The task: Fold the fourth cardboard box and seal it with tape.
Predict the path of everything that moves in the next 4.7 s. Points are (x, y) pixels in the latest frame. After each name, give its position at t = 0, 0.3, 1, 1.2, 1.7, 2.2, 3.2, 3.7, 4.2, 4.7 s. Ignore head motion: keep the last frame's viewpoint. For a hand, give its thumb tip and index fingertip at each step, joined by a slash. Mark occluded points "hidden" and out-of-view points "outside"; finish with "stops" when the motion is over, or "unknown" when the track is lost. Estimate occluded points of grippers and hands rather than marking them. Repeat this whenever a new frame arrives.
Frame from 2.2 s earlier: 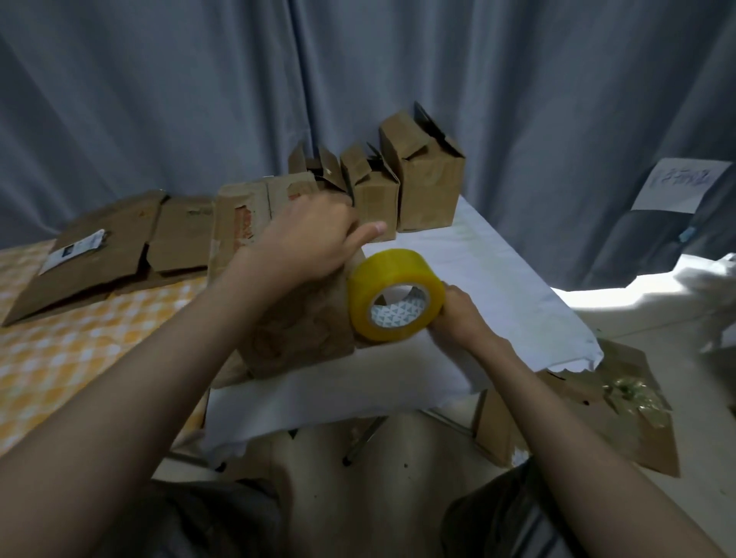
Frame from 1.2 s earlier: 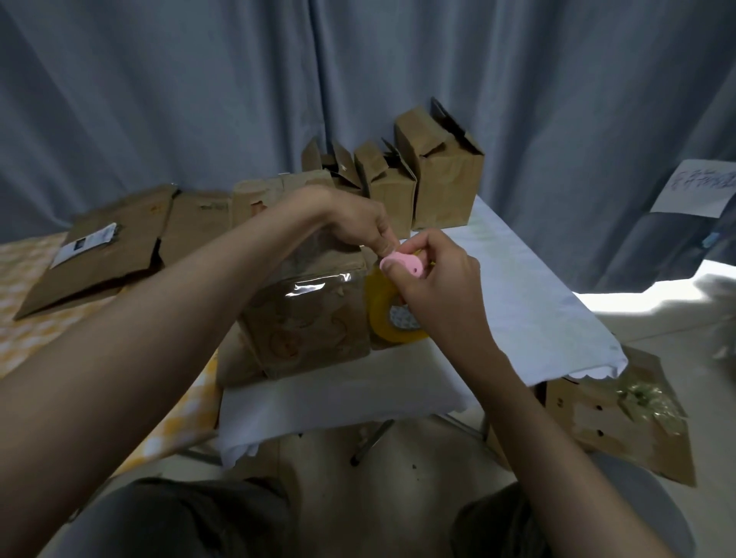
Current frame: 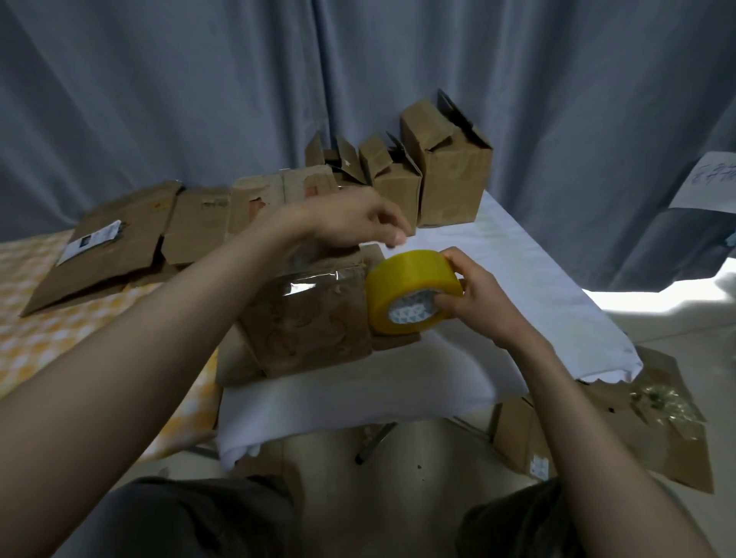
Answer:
yellow tape roll: (413, 292) (415, 283) (413, 259) (421, 259) (413, 260) (408, 268) (432, 255) (430, 260) stops
left hand: (402, 236)/(408, 235) (382, 254)/(377, 269) (432, 255)/(402, 203) (443, 251)/(417, 196) (398, 212)/(404, 210) (389, 223)/(389, 227) (446, 240)/(416, 213) (446, 243)/(409, 219) (443, 240)/(415, 218) (433, 247)/(402, 229)
right hand: (435, 297)/(431, 269) (435, 292)/(439, 268) (404, 294)/(418, 281) (406, 291)/(430, 283) (408, 299)/(430, 282) (398, 305)/(427, 284) (419, 288)/(448, 281) (420, 291)/(445, 284) (415, 287)/(440, 282) (411, 297)/(440, 280)

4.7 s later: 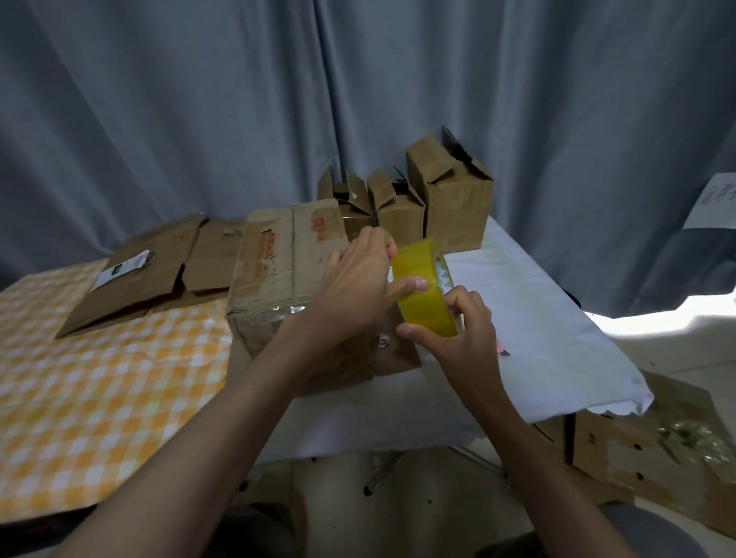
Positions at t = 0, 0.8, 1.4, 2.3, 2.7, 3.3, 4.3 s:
yellow tape roll: (425, 289) (419, 287) (421, 287) (421, 286) (422, 286) (440, 313) (431, 330)
left hand: (424, 276)/(395, 259) (384, 256)/(383, 256) (380, 268)/(380, 265) (388, 261)/(381, 255) (382, 260)/(378, 264) (411, 245)/(406, 248) (363, 281)/(348, 274)
right hand: (403, 324)/(434, 307) (393, 332)/(429, 308) (393, 336)/(430, 310) (398, 333)/(431, 309) (399, 331)/(432, 310) (427, 299)/(449, 270) (438, 291)/(433, 290)

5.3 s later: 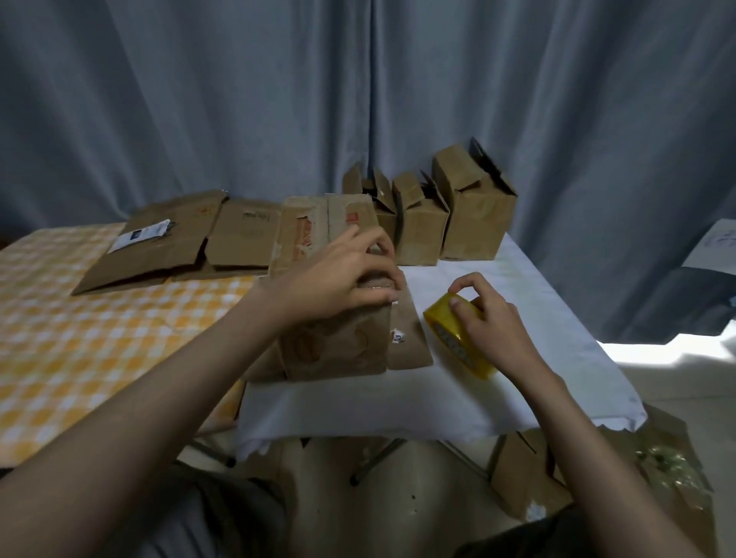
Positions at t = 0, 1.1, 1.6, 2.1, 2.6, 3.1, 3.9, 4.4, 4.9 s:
large cardboard box with red print: (333, 293) (340, 286) (335, 289) (332, 314) (345, 323) (347, 331) (333, 323) (333, 323) (307, 318)
yellow tape roll: (459, 335) (453, 332) (479, 316) (494, 309) (512, 313) (509, 309) (480, 310) (465, 318) (432, 332)
left hand: (400, 290)/(404, 283) (300, 271)/(316, 269) (413, 251)/(340, 214) (364, 305)/(366, 245) (436, 277)/(418, 224) (468, 221)/(465, 222) (401, 205)/(382, 200) (399, 212)/(373, 226) (427, 240)/(400, 243)
right hand: (454, 293)/(448, 287) (444, 297)/(444, 294) (482, 276)/(480, 274) (499, 263)/(499, 260) (527, 264)/(527, 259) (518, 252)/(531, 221) (471, 253)/(486, 248) (459, 269)/(468, 265) (430, 287)/(444, 276)

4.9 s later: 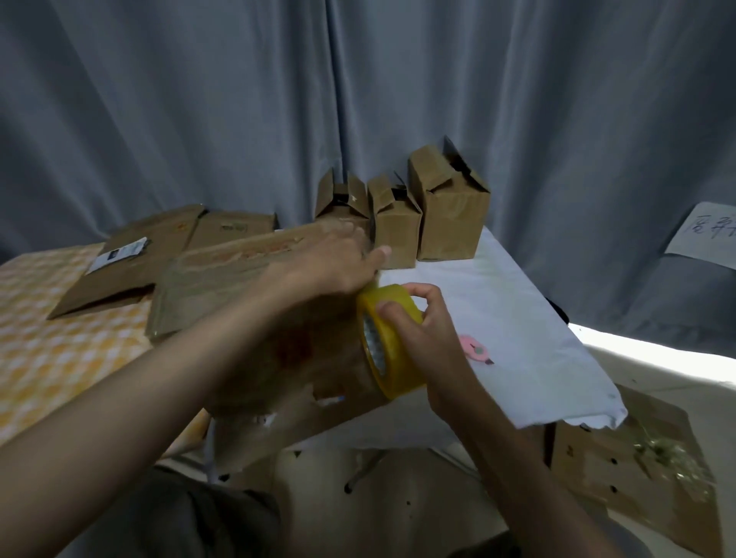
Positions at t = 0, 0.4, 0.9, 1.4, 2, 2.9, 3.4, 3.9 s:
large cardboard box with red print: (270, 331) (252, 322) (246, 316) (245, 314) (243, 313) (247, 308) stops
yellow tape roll: (390, 341) (354, 340) (350, 349) (351, 353) (351, 353) (354, 355) (354, 357) (359, 365)
small pink box cutter: (473, 349) (473, 349) (473, 349) (429, 316) (356, 262) (357, 290) (363, 291) (429, 306)
left hand: (386, 246)/(364, 249) (359, 254)/(349, 227) (352, 250)/(344, 225) (348, 248)/(345, 248) (305, 272)/(312, 263) (344, 326)/(332, 365) (344, 325)/(337, 362) (350, 332)/(335, 373)
right hand: (384, 294)/(400, 282) (338, 306)/(365, 287) (335, 316)/(357, 303) (467, 339)/(460, 334) (355, 264)/(353, 253) (349, 301)/(344, 290) (355, 303)/(349, 296) (413, 309)/(416, 303)

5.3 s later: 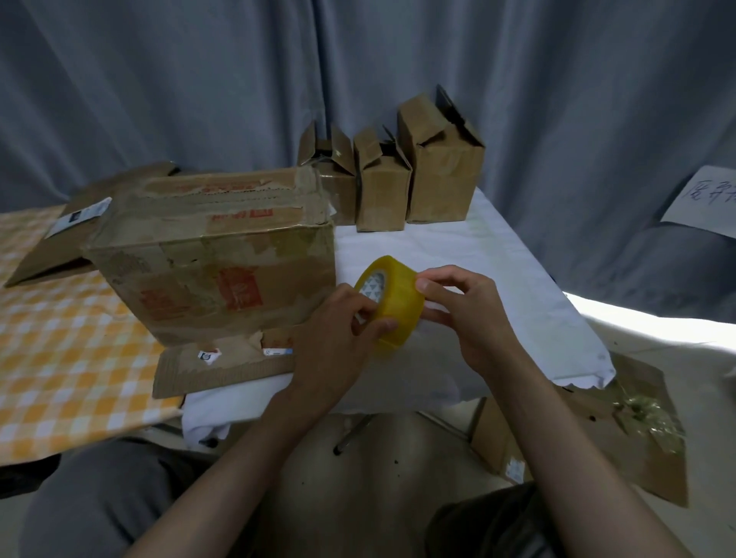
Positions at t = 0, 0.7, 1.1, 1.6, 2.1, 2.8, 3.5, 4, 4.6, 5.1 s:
yellow tape roll: (388, 301) (383, 304) (378, 303) (378, 305) (411, 278) (382, 254) stops
left hand: (394, 318)/(379, 314) (390, 324)/(373, 313) (385, 322)/(369, 319) (384, 328)/(370, 320) (407, 286)/(394, 292) (322, 237)/(299, 219) (320, 237)/(316, 205) (316, 177)/(324, 179) (343, 202)/(332, 206) (312, 173)/(299, 152)
right hand: (421, 282)/(417, 281) (412, 285)/(413, 289) (429, 293)/(427, 307) (400, 284)/(408, 288) (414, 272)/(409, 278) (378, 270)/(374, 248) (330, 224)/(334, 223) (322, 212)/(334, 229) (321, 215)/(324, 222) (324, 211)/(324, 216)

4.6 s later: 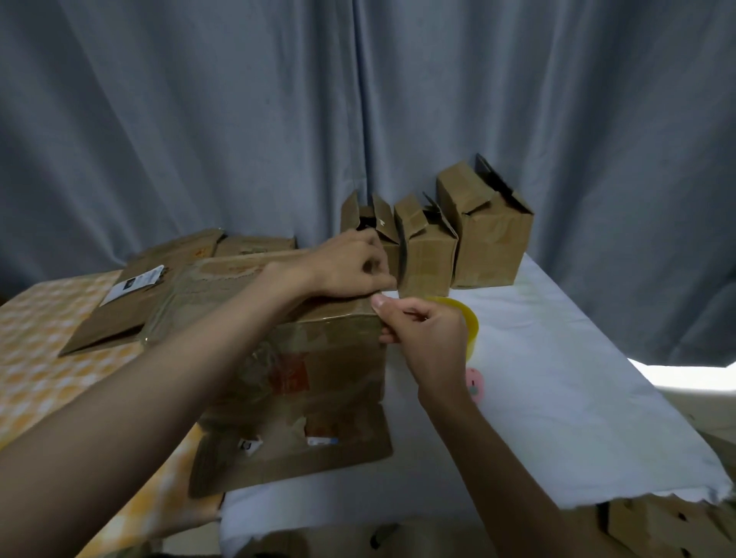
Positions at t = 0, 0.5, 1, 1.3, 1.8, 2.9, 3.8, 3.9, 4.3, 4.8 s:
large cardboard box with red print: (278, 351) (276, 353) (276, 334) (266, 298) (299, 357) (290, 364) (648, 351) (648, 349) (623, 323) (600, 333)
left hand: (397, 281)/(383, 282) (365, 252)/(349, 228) (172, 246)/(179, 257) (62, 188)/(117, 218) (198, 388)/(176, 350) (189, 314)/(197, 282) (541, 312)/(488, 252) (542, 302)/(494, 267) (601, 266)/(521, 247) (361, 299)/(341, 297)
right hand: (379, 299)/(380, 305) (381, 295)/(380, 299) (363, 262)/(358, 264) (407, 264)/(409, 224) (381, 415)/(402, 362) (375, 316)/(383, 325) outside outside (716, 302)/(718, 314) (467, 287)/(476, 264)

